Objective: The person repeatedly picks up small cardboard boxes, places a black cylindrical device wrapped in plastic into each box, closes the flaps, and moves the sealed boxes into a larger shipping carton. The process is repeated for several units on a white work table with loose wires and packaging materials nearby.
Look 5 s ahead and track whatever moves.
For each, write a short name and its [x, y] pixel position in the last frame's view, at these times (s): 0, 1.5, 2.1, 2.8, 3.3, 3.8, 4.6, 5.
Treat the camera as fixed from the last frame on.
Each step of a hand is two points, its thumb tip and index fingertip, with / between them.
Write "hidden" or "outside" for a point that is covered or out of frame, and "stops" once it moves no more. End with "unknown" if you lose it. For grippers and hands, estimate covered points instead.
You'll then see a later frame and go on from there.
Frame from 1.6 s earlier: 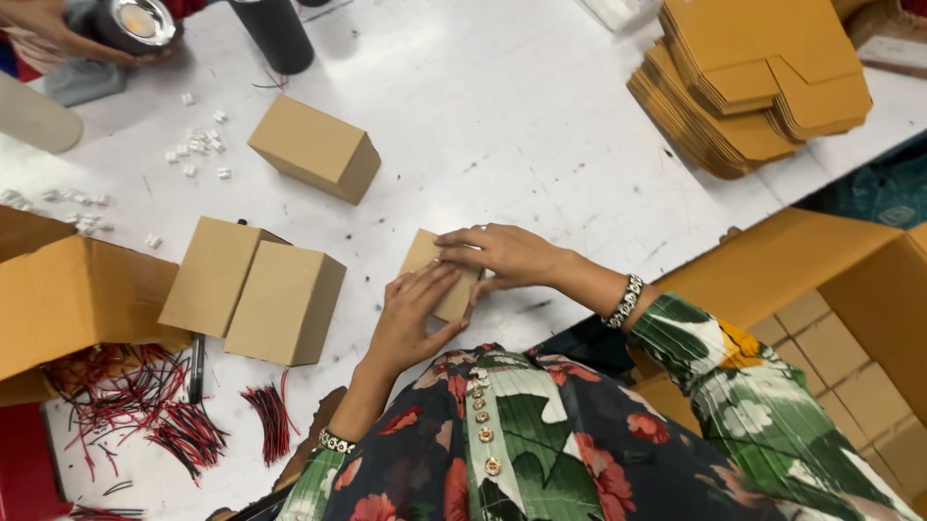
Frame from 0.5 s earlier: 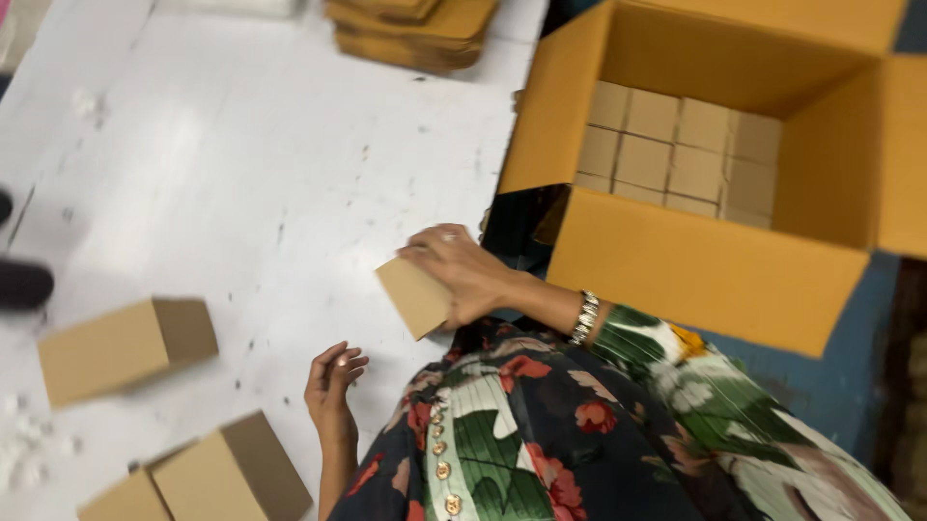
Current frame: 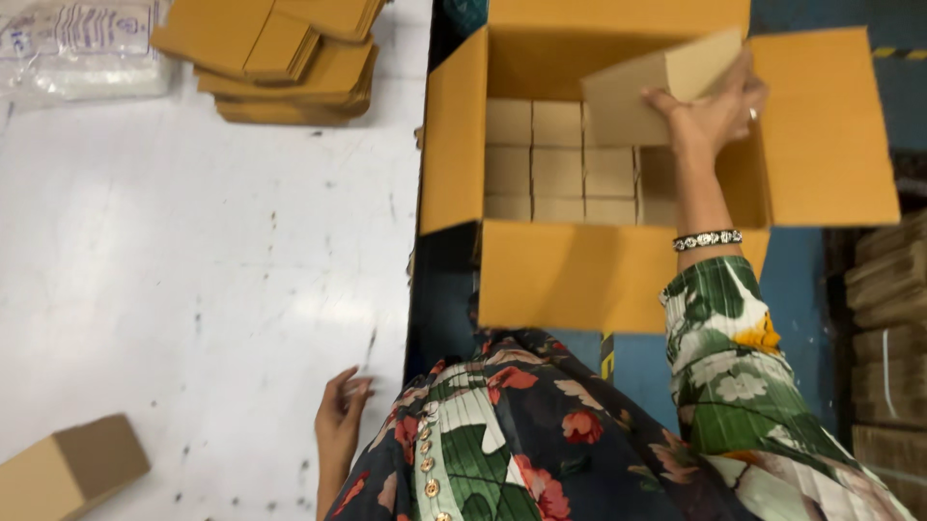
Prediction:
left hand: [364, 386]/[357, 367] outside outside outside outside stops
right hand: [647, 97]/[750, 46] [338, 208]/[330, 178] outside [275, 514]/[239, 503] [275, 502]/[245, 492] [320, 458]/[295, 440] [317, 460]/[293, 443] [315, 463]/[290, 447]

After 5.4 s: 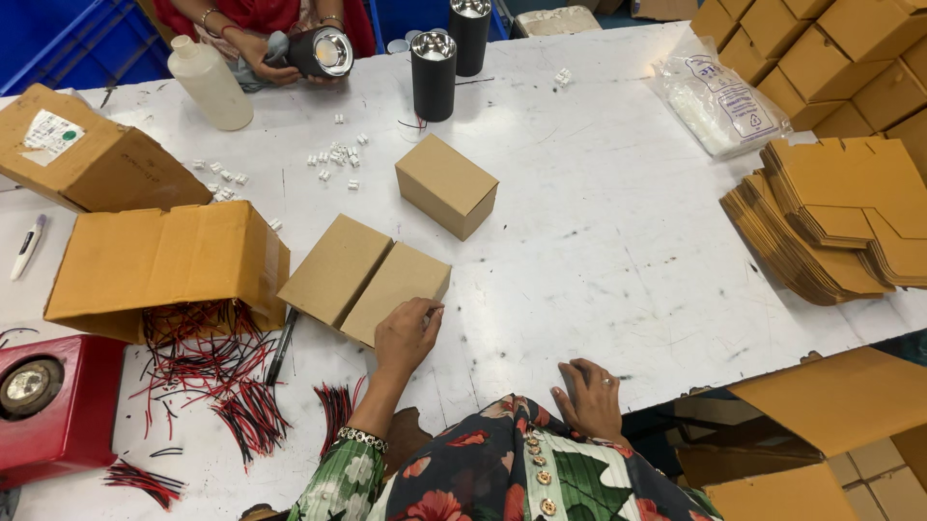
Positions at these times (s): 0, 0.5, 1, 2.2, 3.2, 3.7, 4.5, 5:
left hand: [440, 311]/[438, 309] [439, 310]/[438, 307] [439, 310]/[438, 308] [439, 311]/[438, 308] [439, 311]/[438, 309] [440, 312]/[438, 310] [455, 299]/[453, 294] [454, 298]/[451, 294]
right hand: [556, 391]/[564, 365] [555, 390]/[563, 365] [555, 390]/[564, 365] [555, 391]/[564, 366] [556, 391]/[564, 367] [557, 391]/[565, 367] [569, 384]/[580, 360] [575, 377]/[584, 354]

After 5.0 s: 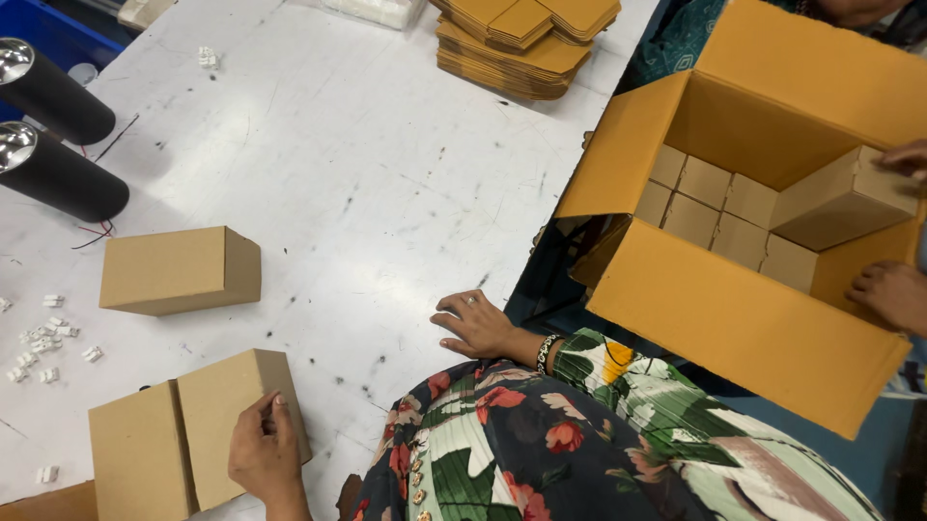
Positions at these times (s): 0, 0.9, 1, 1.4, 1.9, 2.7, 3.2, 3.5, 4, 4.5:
left hand: [278, 400]/[272, 398] [269, 424]/[263, 424] [267, 426]/[264, 425] stops
right hand: [442, 345]/[434, 319] [443, 361]/[431, 336] stops

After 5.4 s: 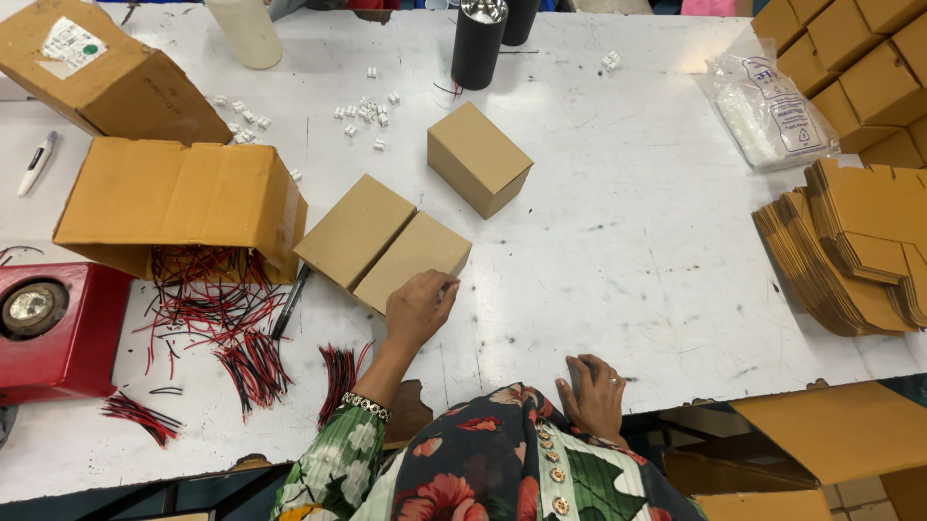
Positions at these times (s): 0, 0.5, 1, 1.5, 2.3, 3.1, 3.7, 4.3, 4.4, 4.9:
small brown cardboard box: [414, 262] [477, 323] [453, 322] [479, 317] [489, 307] [484, 326] [474, 328] [474, 339] stops
left hand: [454, 286]/[452, 282] [484, 349]/[488, 304] [431, 329]/[414, 295] [474, 340]/[455, 287] [502, 341]/[479, 283] [512, 362]/[503, 299] [429, 228]/[425, 212] [455, 291]/[448, 272] [492, 354]/[487, 334] [458, 383]/[482, 340]
right hand: [560, 382]/[571, 359] [555, 366]/[567, 344] [448, 374]/[455, 291] [471, 381]/[534, 309] [494, 355]/[519, 325] [521, 368]/[526, 359] [517, 375]/[516, 367] [531, 340]/[533, 315] [503, 351]/[505, 310] [531, 305]/[519, 312]

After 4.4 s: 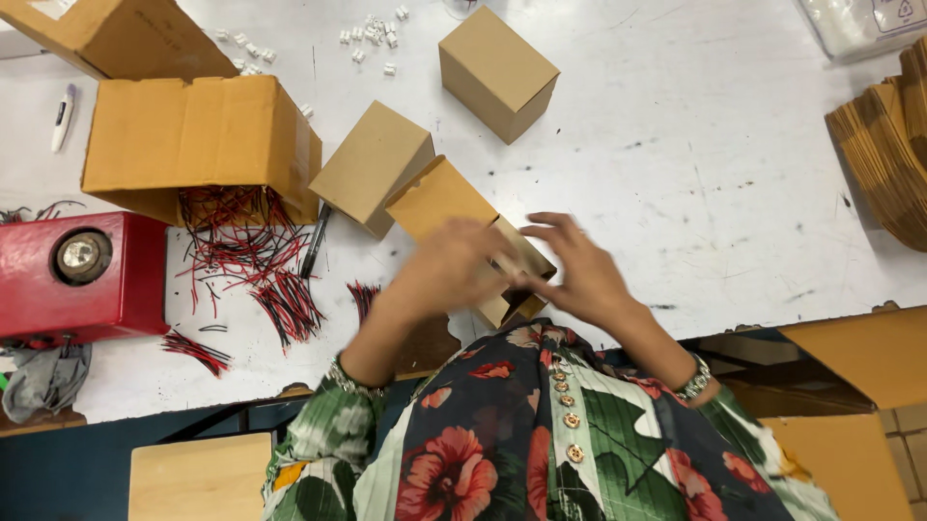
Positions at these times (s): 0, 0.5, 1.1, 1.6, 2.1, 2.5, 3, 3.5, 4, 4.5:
small brown cardboard box: [495, 268] [500, 266] [506, 260] [504, 256] [505, 239] [500, 241] [525, 258] [519, 253] stops
clear plastic bag: hidden [509, 263] [509, 263] [515, 248] [517, 221] [522, 234] [531, 259] [527, 246] [540, 233] [556, 238]
left hand: [515, 282]/[509, 262] [481, 313]/[504, 269] [476, 304]/[474, 263] [501, 262]/[503, 236] [512, 238]/[517, 233] [503, 219]/[503, 210] [516, 224]/[523, 220] [530, 296]/[526, 205] [522, 265]/[518, 236] [519, 262]/[519, 252]
right hand: [528, 279]/[529, 236] [560, 229]/[548, 237] [580, 238]/[565, 242] [526, 262]/[529, 236] [505, 266]/[510, 249] [543, 262]/[547, 258] [527, 297]/[532, 289] [531, 287]/[534, 269] [542, 258]/[543, 203] [609, 188]/[603, 192]

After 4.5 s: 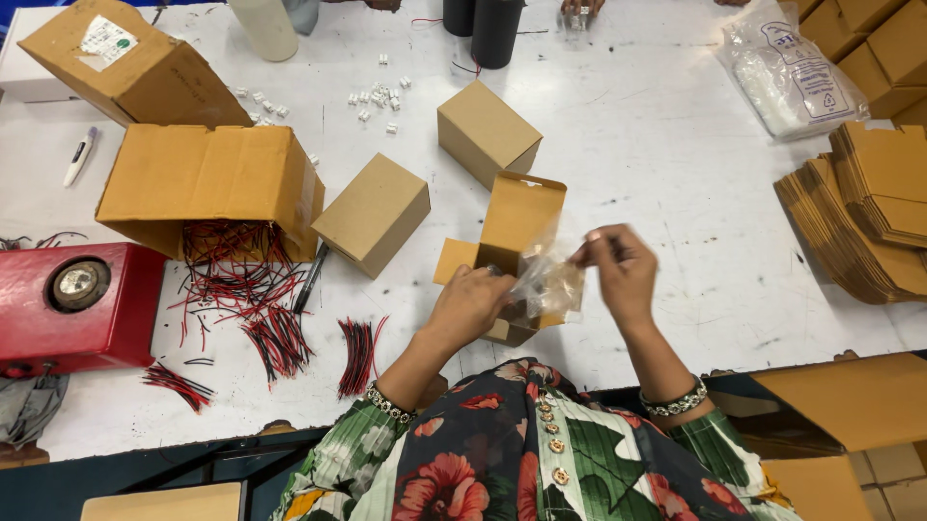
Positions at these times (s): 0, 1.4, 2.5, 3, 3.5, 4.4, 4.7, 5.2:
right hand: [593, 234]/[587, 238] [517, 307]/[528, 300] stops

